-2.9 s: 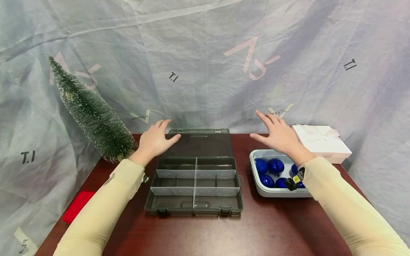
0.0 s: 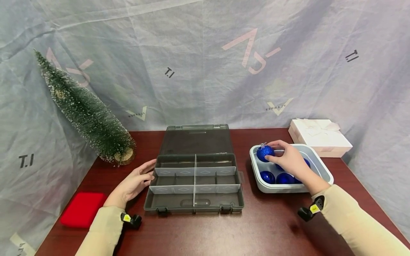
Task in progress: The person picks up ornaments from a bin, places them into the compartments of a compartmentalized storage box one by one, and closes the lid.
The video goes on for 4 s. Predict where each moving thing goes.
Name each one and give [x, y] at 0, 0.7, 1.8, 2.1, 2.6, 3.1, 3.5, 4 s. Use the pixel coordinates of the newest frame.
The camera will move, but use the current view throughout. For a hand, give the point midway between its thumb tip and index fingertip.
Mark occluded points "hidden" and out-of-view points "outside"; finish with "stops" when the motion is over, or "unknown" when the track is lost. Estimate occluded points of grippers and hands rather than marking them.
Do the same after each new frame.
glittery blue ball ornament: [265, 154] [247, 145] [197, 151] [187, 152] [182, 158] [179, 162] stops
right hand: [269, 151] [251, 143] [200, 149] [190, 151] [183, 156] [180, 160] stops

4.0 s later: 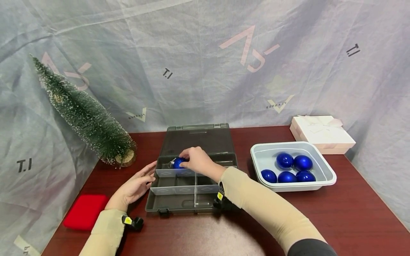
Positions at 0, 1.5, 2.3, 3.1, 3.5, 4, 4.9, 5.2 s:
shiny blue ball ornament: [268, 176] [268, 176] [268, 176] [268, 175] [270, 170] [266, 159] [235, 153] [227, 154]
right hand: [181, 161] [242, 153] [268, 167] [267, 174] [271, 167] [270, 156] [238, 150] [230, 151]

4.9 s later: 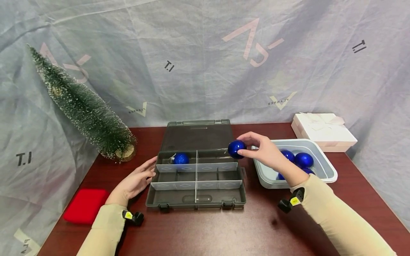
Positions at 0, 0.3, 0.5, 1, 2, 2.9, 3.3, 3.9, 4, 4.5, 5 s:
shiny blue ball ornament: [237, 149] [229, 150] [224, 151] [220, 154] [218, 155] [213, 158] stops
right hand: [240, 146] [231, 147] [227, 148] [222, 151] [220, 153] [222, 152] [237, 145] [277, 139] [282, 139] [290, 145] [285, 150]

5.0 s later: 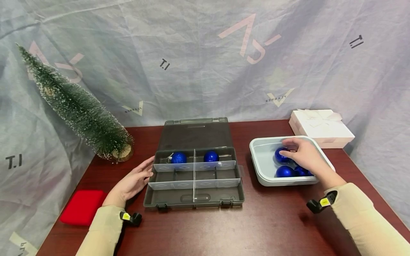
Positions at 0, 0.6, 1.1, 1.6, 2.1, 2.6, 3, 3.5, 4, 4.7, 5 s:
shiny blue ball ornament: [283, 155] [278, 158] [276, 155] [270, 149] [258, 144] [239, 149] [224, 155] [207, 164] [192, 167] [173, 166] [169, 167]
right hand: [283, 148] [278, 154] [277, 150] [275, 144] [263, 139] [243, 144] [228, 151] [210, 160] [195, 162] [175, 162] [169, 165]

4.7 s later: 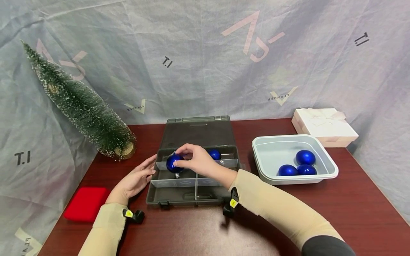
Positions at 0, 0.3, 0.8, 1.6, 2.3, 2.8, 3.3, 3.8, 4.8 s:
shiny blue ball ornament: [176, 164] [171, 165] [168, 168] [166, 172] stops
right hand: [177, 159] [171, 162] [167, 165] [164, 171] [172, 159] [207, 150] [250, 145] [275, 148] [285, 168]

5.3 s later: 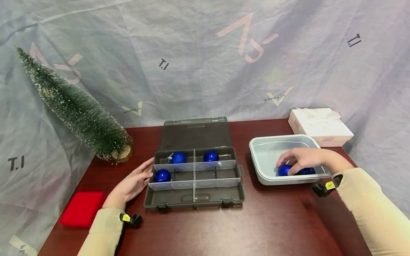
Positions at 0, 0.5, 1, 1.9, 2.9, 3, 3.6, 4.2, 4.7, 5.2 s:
satin blue ball ornament: [285, 171] [278, 162] [269, 152] [232, 150] [189, 159] [188, 158] [184, 168] [183, 175] stops
right hand: [285, 171] [278, 160] [272, 148] [236, 146] [191, 155] [190, 155] [185, 165] [185, 169] [190, 161] [207, 153]

